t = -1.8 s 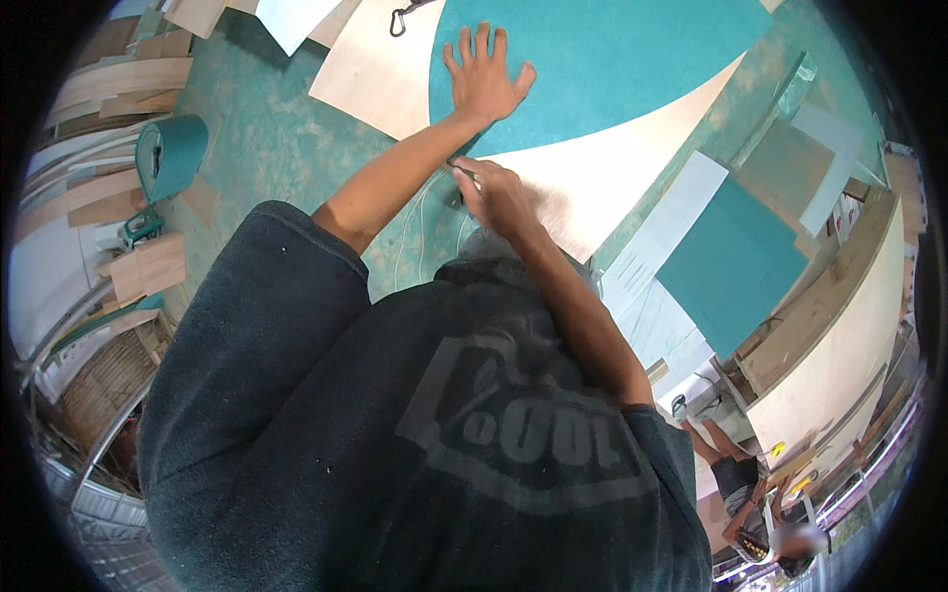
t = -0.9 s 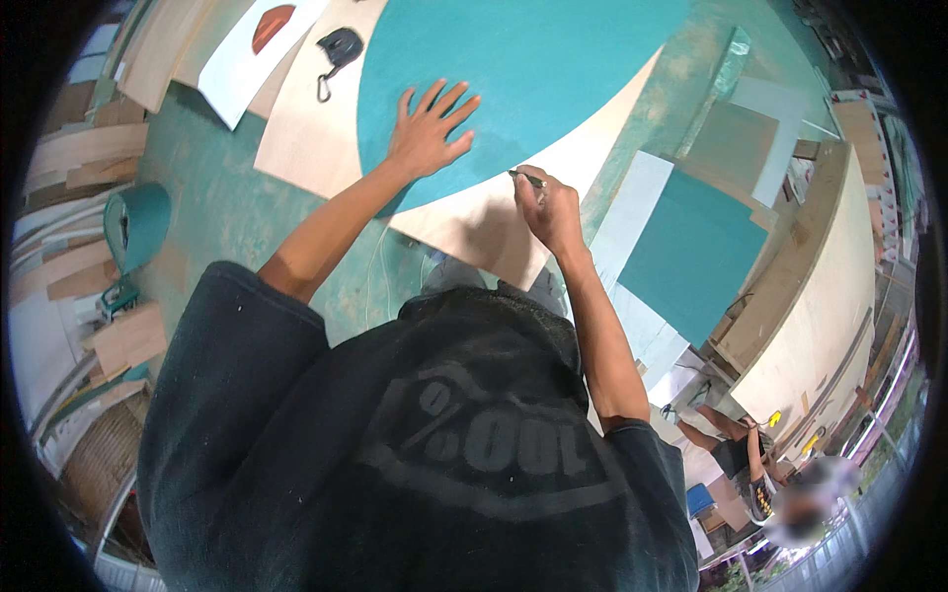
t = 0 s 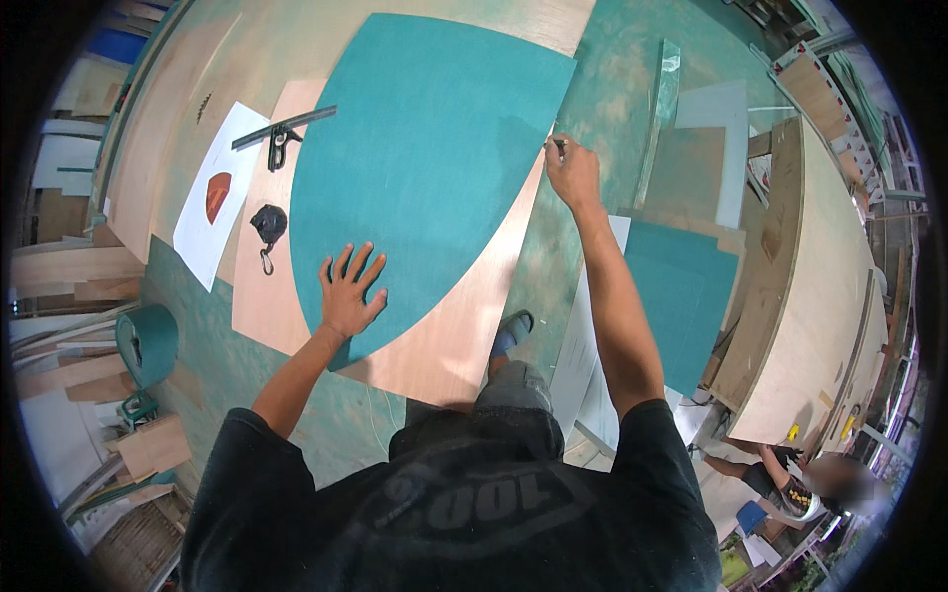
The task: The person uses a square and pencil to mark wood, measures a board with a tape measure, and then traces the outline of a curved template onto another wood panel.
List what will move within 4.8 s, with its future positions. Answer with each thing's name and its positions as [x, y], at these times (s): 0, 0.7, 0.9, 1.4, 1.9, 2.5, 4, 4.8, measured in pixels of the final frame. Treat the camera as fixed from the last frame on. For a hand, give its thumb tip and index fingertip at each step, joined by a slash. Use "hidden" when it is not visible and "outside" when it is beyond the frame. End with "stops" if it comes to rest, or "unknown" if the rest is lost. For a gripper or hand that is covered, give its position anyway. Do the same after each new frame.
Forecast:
teal curved template: [418, 170] [418, 170] [418, 170] [418, 170] [418, 170] [426, 170] [604, 424] [585, 382]
dark pencil: [558, 145] [567, 128] [557, 141] [529, 189] [390, 350] [482, 359] hidden hidden
left hand: [382, 291]/[382, 258] [382, 293]/[381, 261] [382, 292]/[381, 259] [381, 292]/[381, 258] [387, 284]/[385, 250] [354, 264]/[318, 243] [509, 503]/[497, 494] [495, 482]/[481, 469]
right hand: [551, 144]/[551, 141] [562, 126]/[562, 118] [554, 140]/[555, 133] [527, 192]/[529, 184] [387, 365]/[392, 347] [488, 361]/[484, 352] [538, 528]/[530, 523] [529, 487]/[522, 491]

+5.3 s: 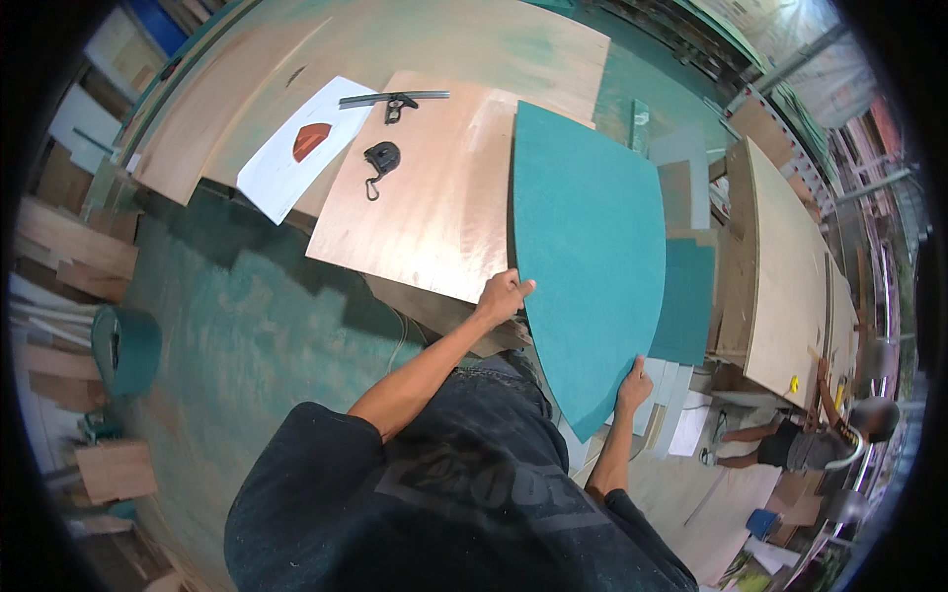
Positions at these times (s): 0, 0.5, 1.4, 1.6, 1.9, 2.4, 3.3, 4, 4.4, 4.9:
teal curved template: [588, 252] [589, 222] [525, 115] [517, 104] [533, 109] [582, 132] [588, 147] [559, 139] [481, 110] [441, 147]
dark pencil: hidden hidden [536, 254] [526, 238] [548, 252] [599, 280] [570, 291] [529, 271] [409, 222] [423, 266]
black tape measure: [384, 157] [384, 157] [384, 157] [384, 157] [384, 157] [382, 158] [278, 138] stops
combination square: [394, 102] [394, 102] [394, 102] [394, 102] [394, 102] [394, 102] [404, 103] [301, 106] stops
left hand: [533, 283]/[518, 295] [526, 259]/[511, 276] [478, 260]/[472, 264] [412, 274]/[410, 279] [364, 285]/[358, 291] [398, 168]/[398, 146] [373, 118]/[368, 105] [291, 129]/[283, 126] [357, 111]/[375, 114] [359, 159]/[367, 160]
right hand: [640, 356]/[628, 381] [661, 310]/[659, 338] [524, 244]/[534, 197] [512, 228]/[521, 176] [529, 247]/[547, 199] [572, 261]/[595, 238] [549, 274]/[560, 259] [509, 256]/[535, 225] [405, 217]/[421, 173] [371, 237]/[372, 195]

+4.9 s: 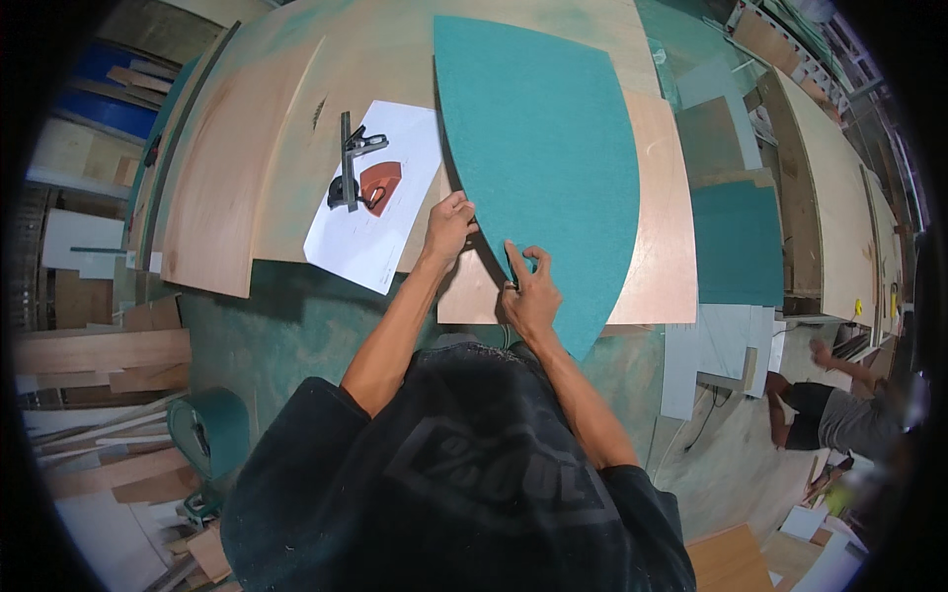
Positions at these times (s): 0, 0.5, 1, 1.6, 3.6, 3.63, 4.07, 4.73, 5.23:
teal curved template: [545, 163] [541, 174] [543, 190] [546, 207] [551, 172] [551, 173] [546, 179] [542, 155] [551, 143]
dark pencil: [592, 312] [594, 333] [595, 349] [584, 365] [597, 307] [598, 306] [597, 308] [607, 340] [606, 353]
left hand: [473, 203]/[480, 200] [463, 222]/[473, 218] [461, 228]/[467, 226] [460, 223]/[464, 219] [469, 193]/[470, 208] [470, 193]/[470, 209] [462, 196]/[458, 207] [452, 99]/[450, 97] [459, 90]/[457, 87]
right hand: [516, 287]/[510, 244] [502, 297]/[507, 266] [592, 351]/[594, 355] [576, 358]/[568, 355] [586, 307]/[591, 320] [586, 308]/[591, 320] [588, 311]/[593, 325] [595, 325]/[592, 342] [597, 336]/[591, 346]

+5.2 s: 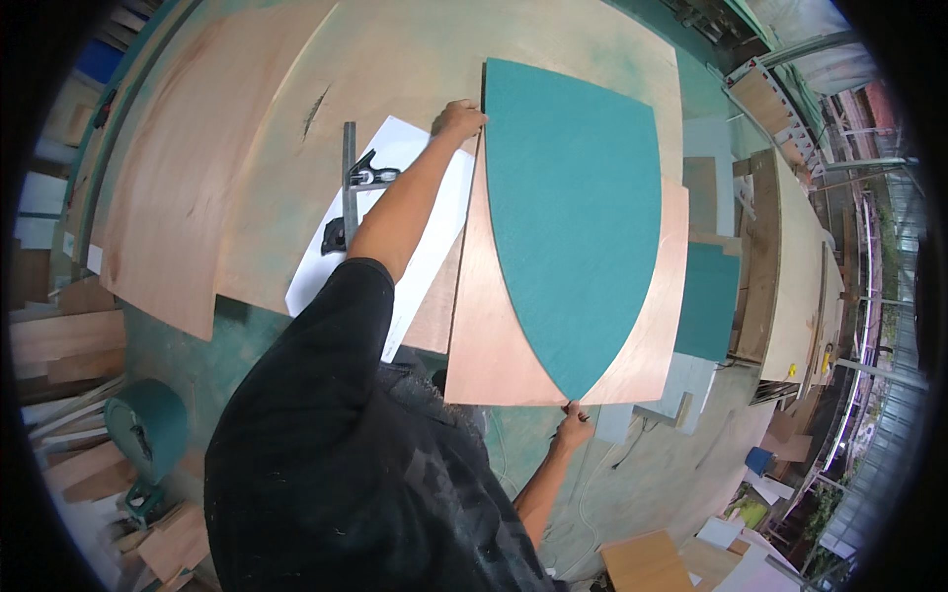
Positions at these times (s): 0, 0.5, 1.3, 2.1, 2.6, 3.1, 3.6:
teal curved template: [573, 215] [571, 210] [569, 228] [560, 232] stops
left hand: [484, 120]/[479, 114] [488, 104]/[480, 105] [466, 94]/[459, 96] [461, 73]/[456, 75] [459, 70]/[454, 73] [454, 63]/[449, 67] [452, 59]/[448, 60]

